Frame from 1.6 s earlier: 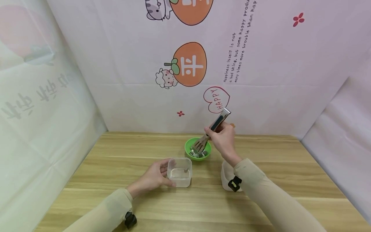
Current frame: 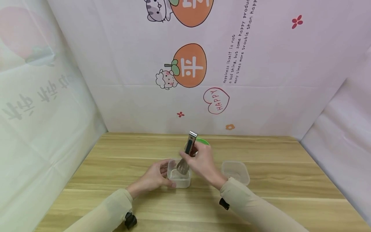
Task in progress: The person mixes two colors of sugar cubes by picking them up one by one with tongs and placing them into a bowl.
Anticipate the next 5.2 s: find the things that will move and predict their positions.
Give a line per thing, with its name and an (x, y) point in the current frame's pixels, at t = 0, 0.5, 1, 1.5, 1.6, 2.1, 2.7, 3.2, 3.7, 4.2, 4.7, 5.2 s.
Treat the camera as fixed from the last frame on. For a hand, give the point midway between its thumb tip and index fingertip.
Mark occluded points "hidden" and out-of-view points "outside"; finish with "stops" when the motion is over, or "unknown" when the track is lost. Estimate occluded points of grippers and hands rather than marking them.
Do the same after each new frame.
metal tongs with dark grips: (187, 153) (189, 152) (190, 152) (195, 145) (199, 140) (215, 130) (219, 130) (220, 129) (217, 135) (215, 141) (215, 149) (219, 151)
left hand: (178, 172) (178, 172) (178, 172) (178, 172) (178, 172) (178, 173) (178, 172) (178, 173) (177, 172) (169, 162) (171, 158) (174, 164)
right hand: (186, 154) (187, 152) (188, 152) (195, 144) (198, 139) (215, 127) (219, 127) (220, 127) (217, 133) (216, 137) (216, 144) (217, 146)

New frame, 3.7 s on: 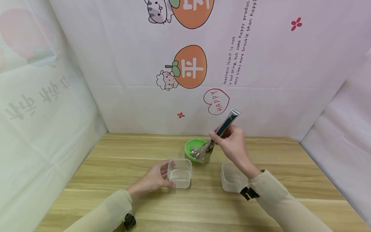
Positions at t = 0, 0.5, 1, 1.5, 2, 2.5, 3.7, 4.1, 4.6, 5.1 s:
metal tongs with dark grips: (217, 135) (215, 141) (215, 149) (219, 152) (220, 154) (222, 161) (264, 164) (267, 175) (267, 181) (268, 182)
left hand: (177, 172) (170, 163) (171, 158) (175, 165) (168, 154) (166, 154) (168, 163) (165, 174) (164, 175) (164, 177)
right hand: (217, 134) (216, 137) (216, 145) (217, 146) (226, 152) (226, 163) (276, 176) (280, 187) (280, 191) (281, 193)

